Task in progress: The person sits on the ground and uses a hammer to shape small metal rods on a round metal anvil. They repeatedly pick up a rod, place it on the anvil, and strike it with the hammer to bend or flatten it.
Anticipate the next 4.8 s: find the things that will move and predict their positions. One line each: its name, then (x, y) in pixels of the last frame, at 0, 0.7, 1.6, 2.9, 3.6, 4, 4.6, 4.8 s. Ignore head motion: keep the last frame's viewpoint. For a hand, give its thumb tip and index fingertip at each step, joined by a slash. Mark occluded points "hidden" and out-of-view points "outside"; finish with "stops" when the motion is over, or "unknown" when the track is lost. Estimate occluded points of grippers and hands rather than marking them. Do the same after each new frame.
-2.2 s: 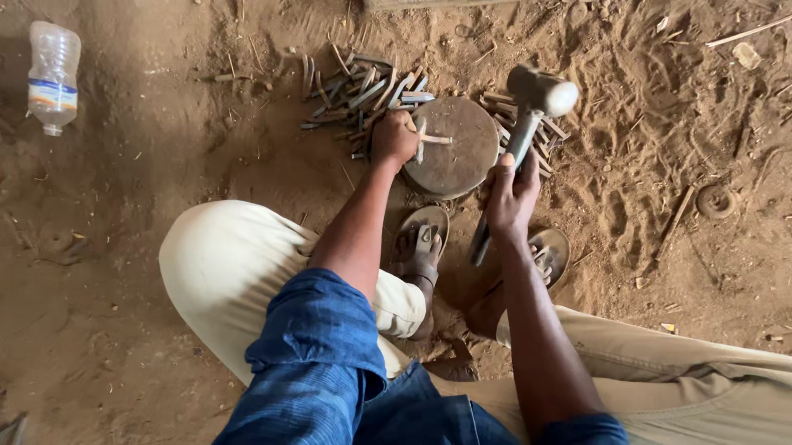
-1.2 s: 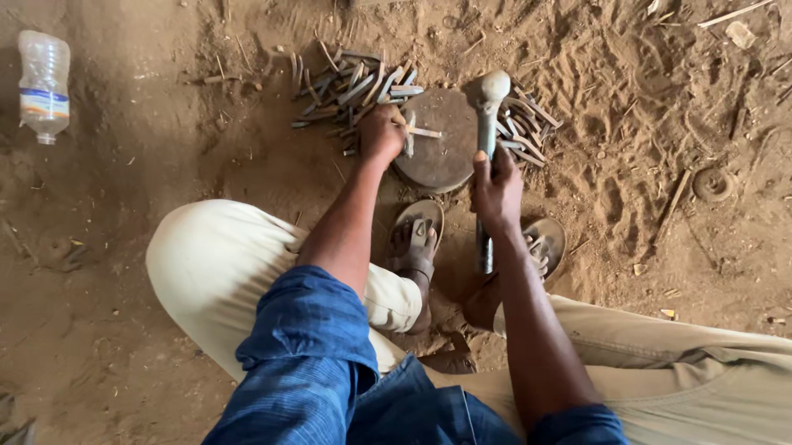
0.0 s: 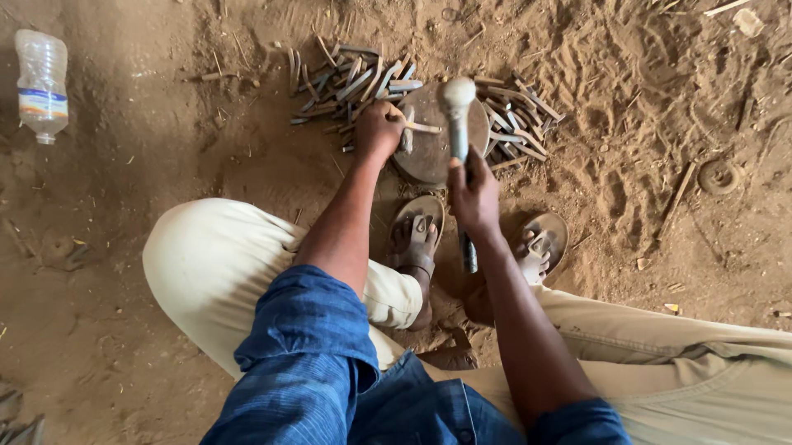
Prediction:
ball-peen hammer with metal handle: (459, 148) (461, 162) (480, 168) (460, 164) (501, 131) (453, 164) (478, 174) (481, 172)
short bent rusty metal rod: (416, 126) (418, 124) (413, 132) (429, 152) (423, 145) (416, 141) (423, 150) (421, 149)
left hand: (402, 118)/(400, 118) (407, 111)/(382, 85) (403, 126)/(395, 135) (421, 164)/(420, 180) (418, 158)/(414, 175) (416, 155)/(414, 174) (428, 165)/(418, 180) (417, 163)/(407, 164)
right hand: (456, 161)/(463, 144) (471, 158)/(472, 155) (474, 168)/(481, 166) (458, 166)/(463, 170) (494, 142)/(483, 151) (447, 175)/(451, 185) (474, 169)/(471, 189) (478, 171)/(471, 189)

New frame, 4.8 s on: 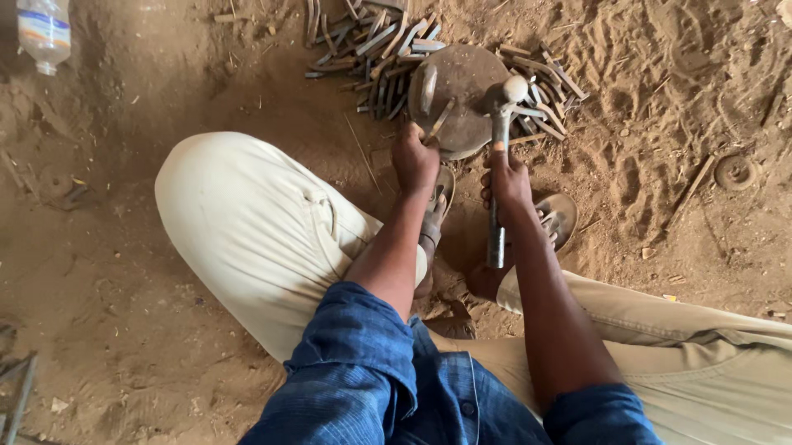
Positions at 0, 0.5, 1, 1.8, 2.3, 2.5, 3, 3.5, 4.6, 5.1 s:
ball-peen hammer with metal handle: (500, 151) (491, 155) (489, 154) (489, 153) (488, 152) (492, 150) (499, 136) (482, 138) (496, 152) (493, 156)
short bent rusty metal rod: (438, 122) (422, 100) (423, 92) (421, 94) (422, 91) (418, 104) (436, 133) (440, 130) (432, 124) (400, 49)
left hand: (433, 137)/(422, 137) (417, 101)/(404, 94) (405, 70)/(387, 68) (413, 86)/(411, 83) (412, 77)/(407, 83) (413, 100)/(408, 109) (432, 146)/(431, 152) (436, 146)/(414, 152) (430, 139)/(433, 150) (407, 71)/(381, 73)
right hand: (497, 150)/(487, 168) (487, 152)/(480, 173) (489, 150)/(479, 172) (487, 152)/(479, 172) (486, 151)/(477, 170) (489, 150)/(480, 166) (492, 140)/(487, 153) (480, 142)/(483, 138) (491, 147)/(490, 173) (488, 152)/(485, 177)

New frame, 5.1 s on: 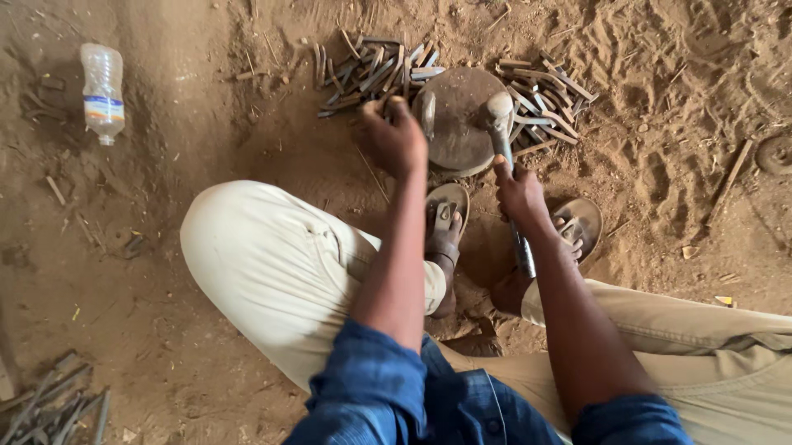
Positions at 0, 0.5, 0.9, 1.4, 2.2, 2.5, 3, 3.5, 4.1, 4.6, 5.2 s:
ball-peen hammer with metal handle: (505, 162) (511, 161) (502, 158) (478, 163) (485, 167) (501, 166) (499, 169) (512, 158) (512, 132) (509, 146) (512, 121)
short bent brown metal rod: hidden hidden hidden hidden (498, 45) (442, 71) (437, 107) (444, 112) (454, 106) (451, 118) (457, 104)
left hand: (407, 93)/(383, 98) (582, 131)/(591, 116) (754, 103)/outside (548, 129)/(555, 114) (502, 52)/(496, 21) (457, 80)/(429, 42) (439, 97)/(426, 101) (436, 99)/(425, 104) stops
right hand: (498, 159)/(500, 183) (504, 159)/(505, 181) (493, 160)/(495, 183) (470, 183)/(470, 186) (479, 164)/(480, 184) (497, 160)/(497, 177) (494, 160)/(492, 183) (506, 152)/(509, 151) (511, 136)/(514, 127) (507, 143)/(505, 154) (512, 126)/(509, 128)

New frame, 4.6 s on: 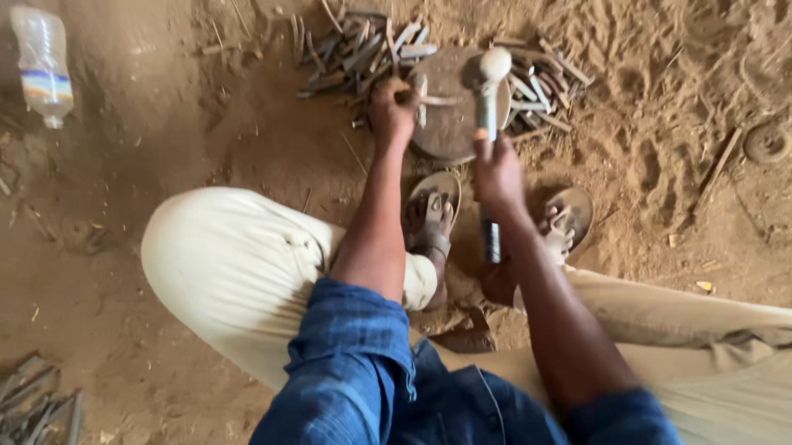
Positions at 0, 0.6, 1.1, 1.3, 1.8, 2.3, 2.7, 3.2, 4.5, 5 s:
ball-peen hammer with metal handle: (488, 131) (489, 105) (469, 157) (481, 138) (497, 138) (495, 139) (500, 129) (499, 130) (497, 134) (495, 134)
short bent brown metal rod: (428, 100) (434, 85) (415, 110) (426, 87) (431, 92) (425, 94) (454, 124) (452, 125) (445, 104) (447, 90)
left hand: (419, 85)/(408, 86) (415, 84)/(406, 87) (414, 86)/(404, 86) (420, 80)/(407, 84) (414, 79)/(406, 98) (416, 77)/(410, 85) (443, 145)/(442, 151) (429, 132)/(447, 146) (443, 107)/(447, 89) (450, 94)/(439, 84)
right hand: (485, 128)/(483, 139) (489, 110)/(486, 112) (464, 141)/(473, 154) (475, 140)/(474, 159) (493, 135)/(490, 158) (493, 134)/(489, 157) (496, 131)/(491, 149) (495, 126)/(491, 146) (495, 129)/(490, 150) (493, 130)/(486, 153)

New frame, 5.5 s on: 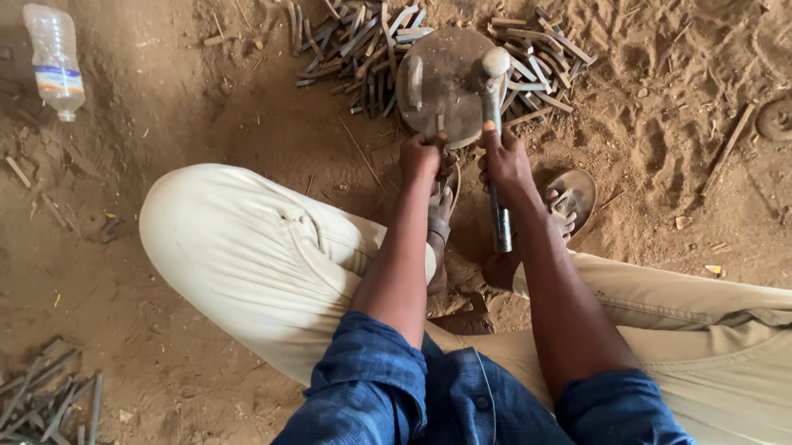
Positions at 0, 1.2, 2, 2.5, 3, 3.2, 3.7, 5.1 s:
ball-peen hammer with metal handle: (493, 129) (487, 123) (490, 103) (486, 122) (489, 147) (487, 145) (469, 132) (479, 155)
short bent brown metal rod: (441, 133) (443, 131) (439, 123) (436, 128) (384, 49) hidden hidden hidden
left hand: (445, 134)/(444, 144) (446, 136)/(442, 154) (438, 135)/(427, 147) (436, 136)/(428, 148) (384, 60)/(370, 77) (357, 48)/(342, 63) (538, 24)/(540, 37) (406, 61)/(409, 52)
right hand: (490, 127)/(485, 143) (483, 121)/(487, 130) (482, 115)/(486, 113) (481, 124)/(488, 131) (483, 142)/(488, 154) (481, 139)/(486, 146) (463, 141)/(474, 146) (470, 148)/(476, 159)

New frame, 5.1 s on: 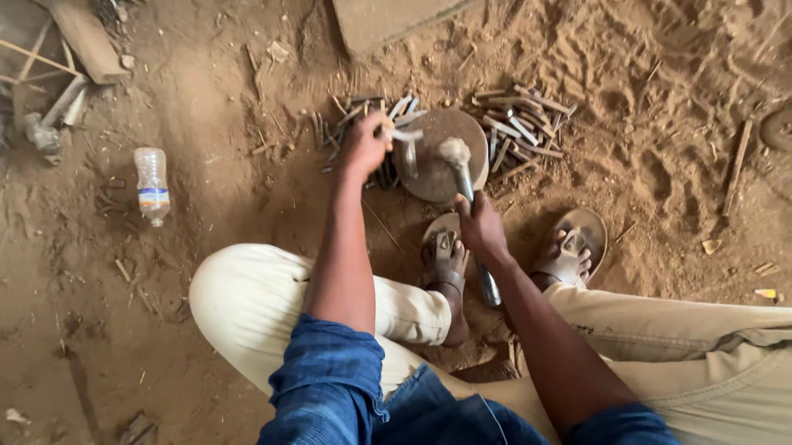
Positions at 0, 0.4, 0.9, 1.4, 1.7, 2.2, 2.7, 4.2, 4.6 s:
ball-peen hammer with metal handle: (468, 200) (469, 199) (469, 182) (491, 130) (452, 192) (470, 194) (469, 202) (451, 191) (457, 199)
short bent grey metal rod: (400, 135) (417, 157) (421, 155) (419, 149) (414, 151) (417, 155) hidden hidden hidden
short bent grey metal rod: hidden hidden hidden hidden hidden hidden hidden (482, 74) (415, 104)
left hand: (391, 133)/(392, 125) (406, 152)/(396, 147) (411, 143)/(403, 153) (409, 141)/(401, 150) (410, 140)/(402, 153) (405, 142)/(399, 158) (365, 128)/(364, 138) (476, 95)/(484, 81) (414, 98)/(414, 100)
right hand: (457, 196)/(468, 204) (459, 196)/(470, 203) (459, 181)/(462, 186) (481, 145)/(472, 152) (451, 177)/(459, 189) (461, 184)/(468, 204) (459, 193)/(466, 210) (444, 194)/(455, 201) (449, 195)/(461, 202)

